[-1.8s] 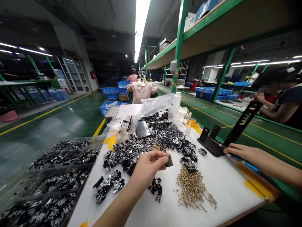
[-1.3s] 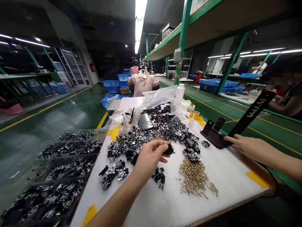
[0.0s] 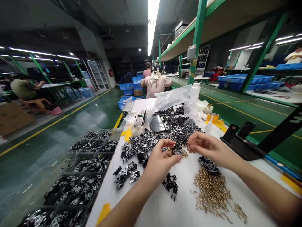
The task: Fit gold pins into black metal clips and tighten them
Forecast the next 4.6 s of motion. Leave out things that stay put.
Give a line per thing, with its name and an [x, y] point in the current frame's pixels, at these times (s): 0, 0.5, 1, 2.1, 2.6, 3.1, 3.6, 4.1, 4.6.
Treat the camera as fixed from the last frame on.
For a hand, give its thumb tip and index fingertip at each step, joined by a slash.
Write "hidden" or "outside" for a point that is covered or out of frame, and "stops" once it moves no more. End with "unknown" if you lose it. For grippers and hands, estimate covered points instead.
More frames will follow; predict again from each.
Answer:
black metal clip: [176, 151] [182, 152] [185, 155] [185, 155] [187, 156] [187, 154] [188, 157] [187, 155] [186, 155]
left hand: [181, 155]/[175, 144] [183, 156]/[182, 146] [187, 155]/[186, 148] [188, 160]/[186, 152] [190, 162]/[187, 153] [187, 153]/[187, 148] [186, 154]/[190, 151] [190, 159]/[189, 149] [190, 162]/[190, 148]
right hand: [191, 146]/[188, 145] [194, 151]/[192, 151] [193, 152]/[192, 153] [192, 152]/[191, 156] [192, 152]/[192, 155] [197, 151]/[192, 148] [199, 156]/[192, 157] stops

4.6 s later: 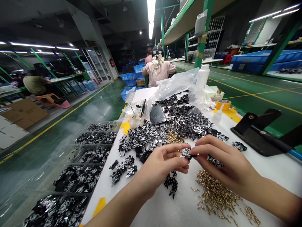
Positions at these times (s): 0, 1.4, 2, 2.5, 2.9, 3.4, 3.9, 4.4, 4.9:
black metal clip: [187, 154] [185, 155] [186, 156] [189, 156] [190, 159] [187, 160] [190, 159] [196, 168] [178, 151]
left hand: [191, 162]/[192, 144] [183, 162]/[192, 148] [182, 162]/[191, 149] [184, 162]/[185, 140] [188, 167]/[198, 153] [184, 165]/[193, 156] [185, 167]/[191, 174] [186, 183]/[194, 191] [175, 155]/[177, 159]
right hand: [202, 158]/[191, 157] [199, 160]/[191, 159] [198, 163]/[190, 158] [200, 158]/[194, 157] [198, 159]/[193, 157] [195, 160]/[190, 155] [200, 165]/[197, 157] [207, 173]/[203, 169] [229, 135]/[219, 129]

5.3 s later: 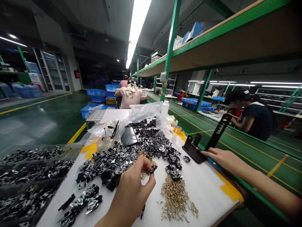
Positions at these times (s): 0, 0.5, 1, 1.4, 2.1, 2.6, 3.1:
blue-handled soldering iron: [211, 161] [211, 166] [220, 173] [207, 180] [199, 187] [194, 190] [195, 190]
left hand: [149, 174]/[151, 172] [147, 173]/[145, 170] [154, 178]/[144, 177] [154, 180]/[144, 180] [155, 179]/[146, 182] [154, 180]/[146, 182] [152, 180]/[144, 182]
right hand: [216, 155]/[202, 152] [210, 163]/[205, 165] [216, 175]/[212, 173] [208, 186]/[200, 184] [205, 194]/[202, 199] [196, 196]/[190, 201] [195, 196]/[189, 200]

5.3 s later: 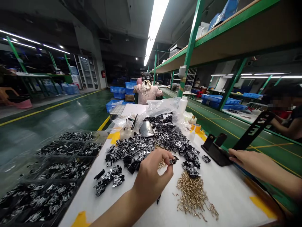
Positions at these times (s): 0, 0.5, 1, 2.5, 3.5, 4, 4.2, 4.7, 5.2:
black metal clip: [173, 161] [171, 157] [175, 158] [166, 159] [169, 158] stops
left hand: [167, 164]/[167, 169] [165, 163]/[168, 169] [173, 169]/[177, 162] [168, 160]/[169, 156] [170, 160]/[173, 157] [171, 161]/[174, 158] [171, 160]/[174, 158] stops
right hand: [227, 149]/[233, 155] [176, 150]/[175, 157] [176, 161]/[178, 158] [177, 165]/[178, 168] [174, 157]/[173, 160] [174, 159]/[175, 163] [174, 158]/[175, 162] [175, 157]/[173, 159] [174, 159]/[174, 162]

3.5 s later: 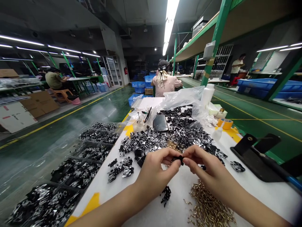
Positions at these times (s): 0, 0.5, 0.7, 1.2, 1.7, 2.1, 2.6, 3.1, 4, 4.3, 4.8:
blue-handled soldering iron: [288, 178] [288, 178] [288, 178] [288, 178] [288, 178] [288, 178] [288, 178] [288, 178] [288, 178] [288, 178] [300, 193]
left hand: [179, 162]/[184, 159] [180, 163]/[185, 160] [181, 163]/[185, 160] [182, 161]/[183, 158] [183, 163]/[183, 161] [183, 162]/[184, 160] [180, 154]/[182, 153] [178, 164]/[185, 157] [179, 162]/[174, 154] [181, 165]/[177, 158] [183, 165]/[176, 159]
right hand: [185, 159]/[184, 163] [185, 161]/[186, 166] [185, 160]/[186, 165] [185, 160]/[184, 162] [185, 162]/[185, 165] [187, 163]/[187, 166] [185, 158]/[181, 159] [183, 156]/[181, 156] [200, 138]/[198, 142] [279, 167]/[257, 154] outside/[269, 170]

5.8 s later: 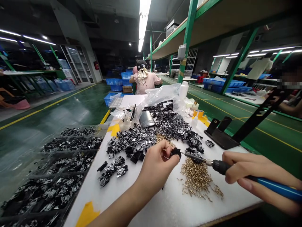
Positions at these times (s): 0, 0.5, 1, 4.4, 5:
black metal clip: [176, 153] [176, 155] [176, 154] [170, 144] [170, 145]
blue-handled soldering iron: [242, 173] [241, 171] [247, 172] [234, 131] [234, 131]
right hand: [239, 181]/[230, 189] [236, 175]/[231, 185] [243, 176]/[235, 189] [177, 147]/[172, 144] [181, 153]/[174, 145]

